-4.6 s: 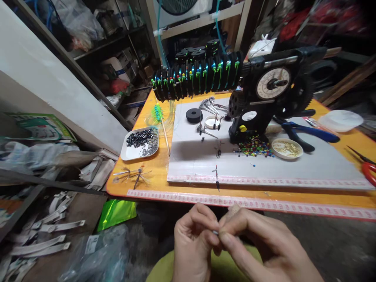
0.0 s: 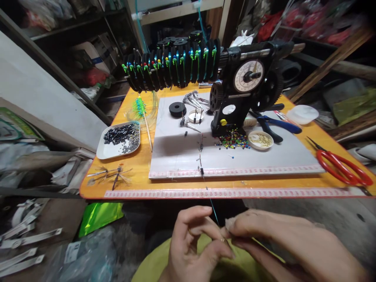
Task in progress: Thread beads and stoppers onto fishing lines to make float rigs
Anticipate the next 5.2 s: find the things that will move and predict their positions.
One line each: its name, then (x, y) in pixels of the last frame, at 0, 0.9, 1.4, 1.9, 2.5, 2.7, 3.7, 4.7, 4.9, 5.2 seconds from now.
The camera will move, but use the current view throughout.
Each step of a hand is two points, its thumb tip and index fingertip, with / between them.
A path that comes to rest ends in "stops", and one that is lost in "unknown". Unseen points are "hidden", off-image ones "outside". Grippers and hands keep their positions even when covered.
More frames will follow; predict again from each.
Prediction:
fishing line rig with black stoppers: (203, 172) (202, 172) (200, 180) (211, 183) (206, 184) (211, 181) (216, 180) (195, 180) (193, 177) (201, 179)
left hand: (225, 252)/(206, 211) (230, 254)/(225, 239) (214, 226)/(223, 226) (222, 233)/(214, 218) (222, 241)/(234, 221) (215, 234)/(245, 230) (237, 211)/(248, 190) (209, 203)/(214, 206) (208, 198)/(213, 202) (217, 200)/(224, 202)

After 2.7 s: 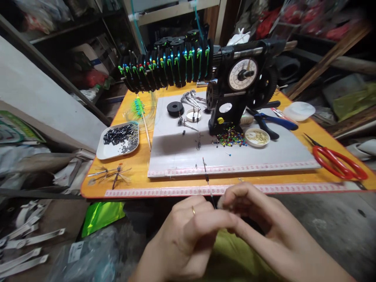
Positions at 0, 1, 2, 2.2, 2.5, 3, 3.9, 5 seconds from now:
fishing line rig with black stoppers: (207, 178) (212, 177) (191, 177) (189, 174) (198, 176) (203, 178) (197, 178) (199, 179)
left hand: (211, 229)/(238, 223) (232, 206)/(241, 185) (205, 200)/(210, 202) (204, 195)/(209, 198) (212, 196)/(219, 198) (213, 191)/(216, 197) (210, 202)/(221, 199) (210, 197)/(212, 199)
right hand: (227, 215)/(223, 209) (249, 209)/(257, 208) (241, 202)/(244, 210) (238, 208)/(229, 212) (233, 209)/(221, 209) (225, 195)/(218, 188) (224, 197)/(223, 206) (223, 195)/(218, 195)

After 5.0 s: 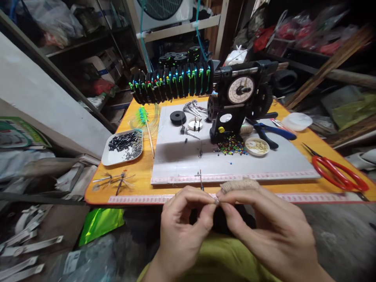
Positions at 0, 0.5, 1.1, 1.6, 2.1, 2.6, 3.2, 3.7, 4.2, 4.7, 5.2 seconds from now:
fishing line rig with black stoppers: (202, 187) (197, 188) (204, 188) (201, 190) (208, 191) (215, 179) (205, 179) (216, 176) (216, 179) (217, 177) (216, 188)
small gold swivel: (216, 201) (215, 204) (212, 210) (210, 209) (218, 211) hidden hidden hidden hidden hidden hidden
left hand: (212, 206)/(214, 207) (209, 211)/(214, 205) (211, 212)/(212, 213) (209, 212)/(210, 213) (215, 211)/(215, 213) (205, 206)/(212, 203) (198, 198)/(204, 198) (200, 197)/(205, 198) (199, 197)/(204, 197) (199, 196)/(204, 198) (209, 221)/(218, 219)
right hand: (225, 203)/(221, 203) (224, 205)/(222, 209) (215, 208)/(213, 215) (222, 213)/(218, 212) (230, 211)/(222, 213) (228, 201)/(226, 209) (220, 198)/(222, 204) (226, 198)/(228, 202) (231, 198)/(232, 202) (230, 199)/(232, 202) (231, 213)/(234, 220)

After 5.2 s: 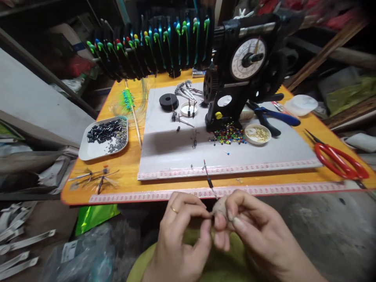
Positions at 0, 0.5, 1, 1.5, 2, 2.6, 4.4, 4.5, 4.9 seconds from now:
red-handled scissors: (332, 157) (332, 157) (332, 157) (332, 157) (338, 173) (253, 268) hidden (354, 147) (354, 147)
fishing line rig with black stoppers: (210, 183) (197, 186) (201, 193) (212, 191) (209, 189) (204, 189) (199, 193) (205, 193) (203, 180)
small gold swivel: hidden hidden hidden (230, 242) (223, 252) hidden hidden hidden hidden
left hand: (202, 220)/(212, 219) (220, 193)/(227, 201) (228, 211)/(236, 218) (225, 201)/(235, 209) (221, 200)/(240, 212) (217, 202)/(224, 203) (198, 205)/(214, 219) (210, 219)/(221, 234) (206, 228)/(216, 249)
right hand: (229, 215)/(231, 221) (230, 239)/(230, 241) (224, 239)/(225, 244) (277, 231)/(252, 231) (345, 179)/(348, 143) outside/(210, 248) unknown

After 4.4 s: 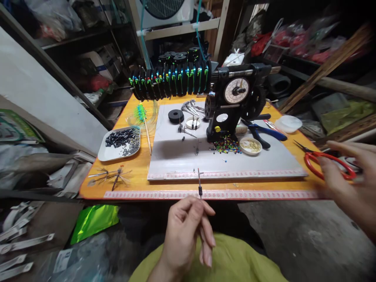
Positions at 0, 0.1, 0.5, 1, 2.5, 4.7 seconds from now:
fishing line rig with black stoppers: (200, 190) (205, 191) (204, 180) (196, 159) (196, 153) hidden
left hand: (199, 200)/(212, 212) (209, 212)/(218, 226) (205, 221)/(214, 245) (189, 120)/(186, 110) (186, 115)/(184, 109) (127, 151)/(130, 145)

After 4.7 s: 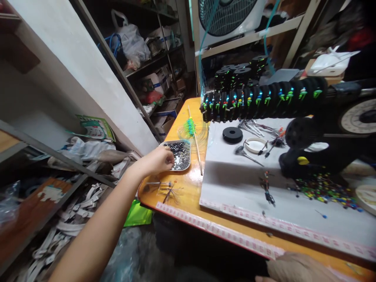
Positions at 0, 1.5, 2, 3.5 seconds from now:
fishing line rig with black stoppers: hidden (276, 199) (285, 207) (282, 208)
small gray bead: hidden hidden (260, 276) outside
left hand: (178, 164)/(180, 158) (205, 196)/(205, 196) (256, 275)/(259, 275) outside

